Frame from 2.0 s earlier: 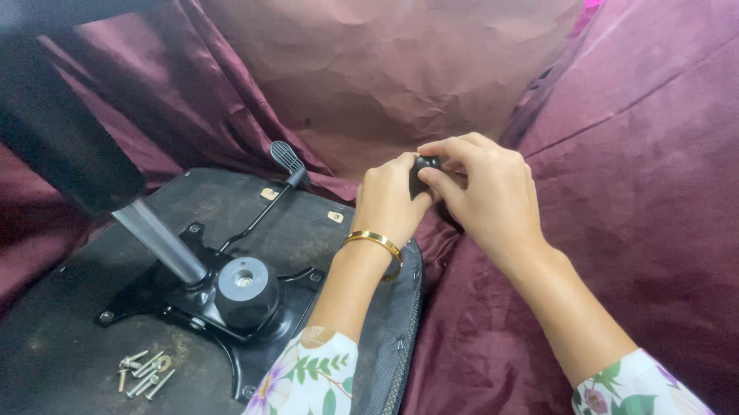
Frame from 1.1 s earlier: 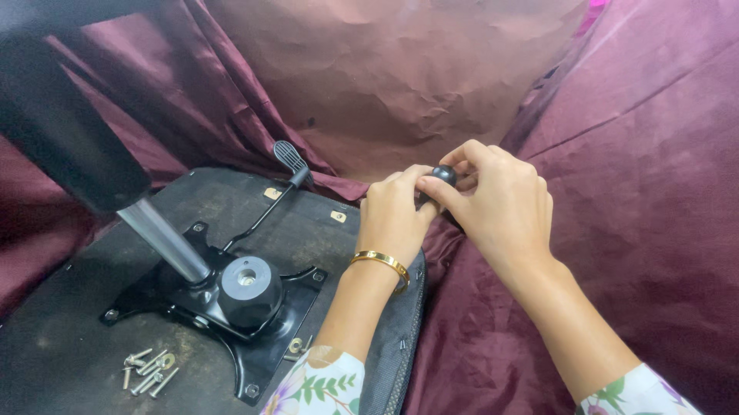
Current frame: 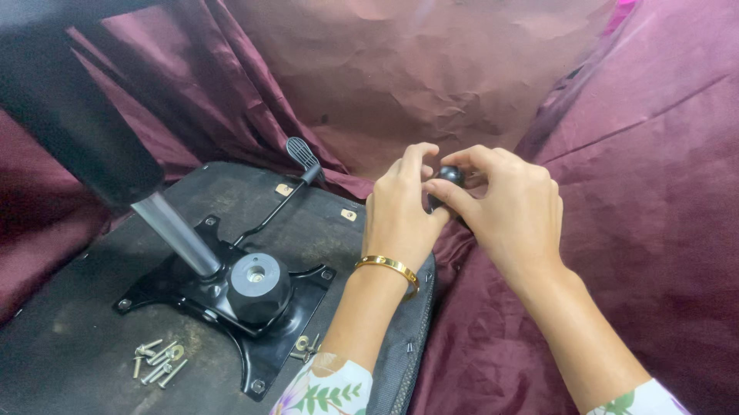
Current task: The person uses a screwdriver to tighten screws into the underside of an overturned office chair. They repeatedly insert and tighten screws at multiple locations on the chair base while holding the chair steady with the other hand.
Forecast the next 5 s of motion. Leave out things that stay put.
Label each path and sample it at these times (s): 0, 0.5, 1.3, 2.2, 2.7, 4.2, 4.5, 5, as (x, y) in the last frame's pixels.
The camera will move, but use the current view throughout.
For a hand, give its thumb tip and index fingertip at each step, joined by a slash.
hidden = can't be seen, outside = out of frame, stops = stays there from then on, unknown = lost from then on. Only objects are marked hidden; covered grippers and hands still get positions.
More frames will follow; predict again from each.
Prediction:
black-handled screwdriver: (447, 179) (445, 182) (426, 183) (446, 172) (439, 189) (445, 183) (453, 193) (447, 175)
left hand: (448, 202)/(432, 151) (454, 192)/(438, 174) (445, 201)/(426, 173) (452, 199)/(430, 177) (463, 198)/(438, 172) (453, 199)/(439, 174) (461, 208)/(449, 186) (451, 195)/(434, 172)
right hand: (433, 183)/(451, 158) (451, 181)/(438, 151) (425, 189)/(430, 163) (423, 171)/(462, 158) (442, 169)/(453, 152) (436, 189)/(462, 173) (453, 191)/(452, 156) (423, 179)/(450, 160)

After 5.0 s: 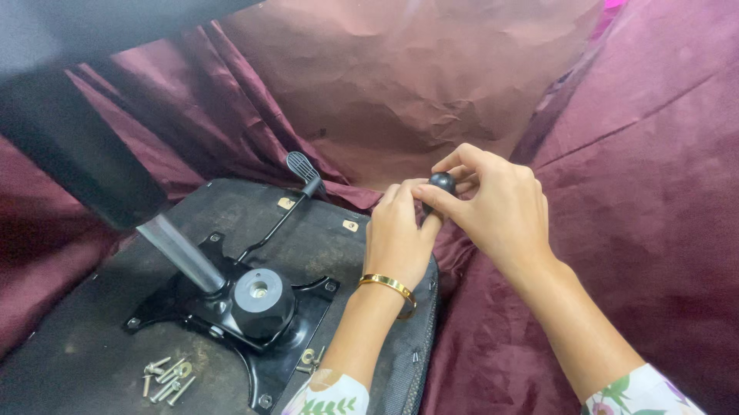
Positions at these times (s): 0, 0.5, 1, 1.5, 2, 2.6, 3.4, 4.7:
black-handled screwdriver: (440, 184) (427, 195) (434, 195) (434, 198) (428, 193) (441, 195) stops
left hand: (445, 203)/(428, 181) (439, 205)/(422, 176) (441, 211)/(429, 181) (434, 221)/(429, 190) (430, 210)/(425, 177) (444, 221)/(436, 164) (438, 216)/(421, 145) (445, 210)/(422, 161)
right hand: (416, 190)/(441, 170) (435, 192)/(428, 164) (437, 191)/(444, 150) (421, 208)/(448, 189) (423, 200)/(429, 166) (431, 193)/(443, 170) (426, 194)/(440, 169) (420, 202)/(441, 181)

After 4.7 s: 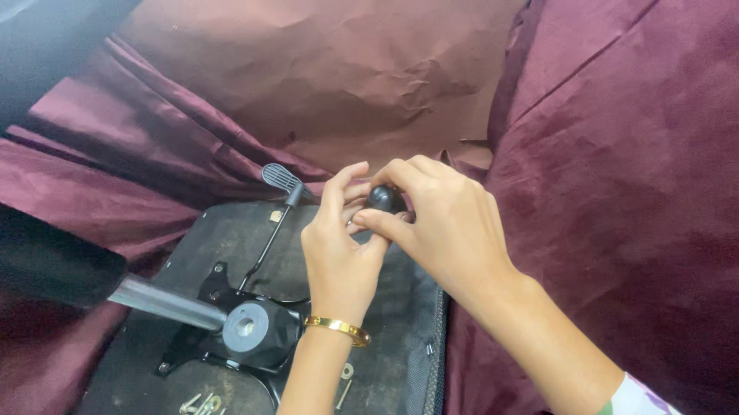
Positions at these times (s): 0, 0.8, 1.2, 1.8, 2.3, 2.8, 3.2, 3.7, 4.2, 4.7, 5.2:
black-handled screwdriver: (383, 201) (383, 204) (393, 203) (405, 186) (395, 212) (376, 224) (393, 210) (380, 210) (390, 213) (383, 209) (397, 209)
left hand: (398, 215)/(363, 168) (378, 222)/(369, 161) (409, 215)/(383, 157) (404, 211)/(376, 147) (401, 275)/(331, 220) (420, 354)/(345, 272) (419, 349)/(343, 271) (419, 344)/(343, 268) stops
right hand: (361, 218)/(383, 189) (368, 218)/(379, 190) (399, 208)/(381, 186) (391, 198)/(402, 177) (387, 193)/(395, 166) (355, 194)/(366, 165) (376, 191)/(417, 167) (367, 189)/(379, 162) (379, 196)/(397, 166) (391, 209)/(390, 163) (395, 181)/(424, 163)

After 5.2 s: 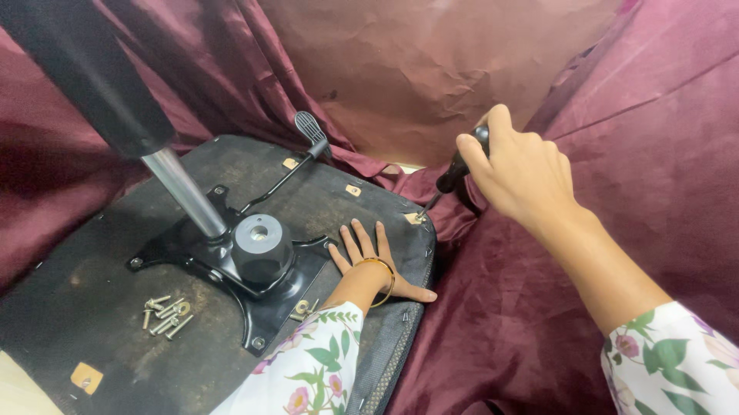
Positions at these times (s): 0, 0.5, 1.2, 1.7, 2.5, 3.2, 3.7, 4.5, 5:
black-handled screwdriver: (457, 168) (448, 167) (443, 173) (444, 168) (445, 172) (437, 167) (429, 178) (442, 180) (443, 173)
right hand: (466, 141)/(495, 132) (439, 144)/(469, 127) (453, 150)/(449, 119) (455, 150)/(442, 117) (453, 136)/(473, 133) (436, 124)/(457, 123) (424, 145)/(430, 142) (440, 148)/(455, 134) (435, 141)/(458, 125)

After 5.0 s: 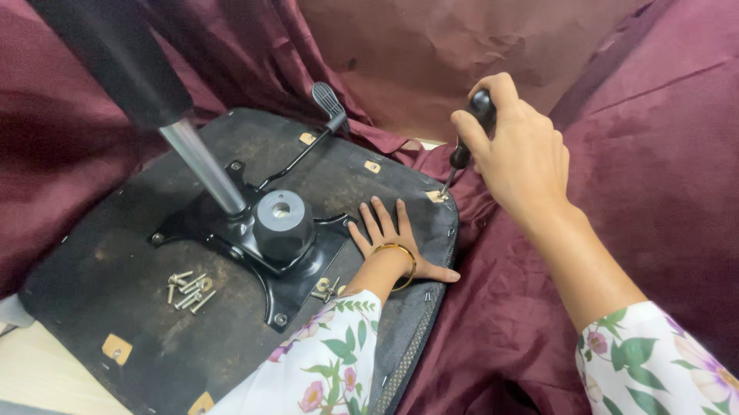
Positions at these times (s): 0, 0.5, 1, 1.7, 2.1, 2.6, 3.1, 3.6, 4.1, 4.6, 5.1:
black-handled screwdriver: (464, 148) (445, 125) (468, 130) (475, 124) (473, 127) (483, 123) (486, 128) (479, 134) (483, 123) (485, 127) (473, 127)
left hand: (457, 282)/(393, 199) (474, 203)/(415, 134) (470, 154)/(460, 123) (475, 145)/(464, 111) (489, 146)/(462, 97) (478, 137)/(452, 71) (483, 146)/(453, 76) (486, 149)/(463, 84) (483, 138)/(468, 84) (483, 143)/(466, 93) (472, 147)/(463, 112)
right hand: (456, 112)/(481, 93) (431, 133)/(442, 106) (474, 124)/(466, 89) (478, 132)/(490, 87) (494, 123)/(492, 95) (492, 130)/(502, 100) (479, 132)/(499, 100) (490, 134)/(487, 104) (499, 118)/(495, 82) (480, 134)/(499, 97) (463, 134)/(481, 105)

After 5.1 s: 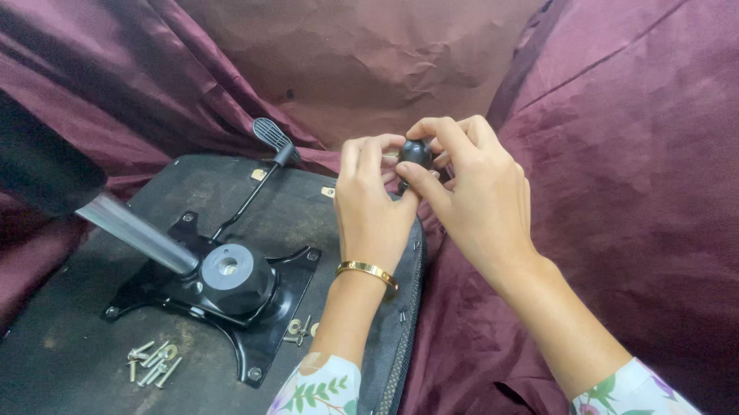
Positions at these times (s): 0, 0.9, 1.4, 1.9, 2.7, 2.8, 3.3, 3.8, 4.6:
black-handled screwdriver: (413, 157) (410, 143) (419, 151) (408, 141) (418, 140) (411, 147) stops
left hand: (417, 174)/(403, 142) (410, 163)/(410, 114) (415, 174)/(418, 99) (416, 158)/(408, 119) (427, 150)/(422, 107) (419, 150)/(416, 106) (421, 140)/(424, 96) (419, 131)/(424, 59) (420, 132)/(421, 78)
right hand: (403, 167)/(416, 136) (410, 148)/(417, 115) (402, 161)/(406, 111) (395, 156)/(413, 114) (423, 147)/(427, 105) (429, 149)/(415, 118) (409, 135)/(425, 96) (403, 118)/(438, 91) (405, 117)/(424, 79)

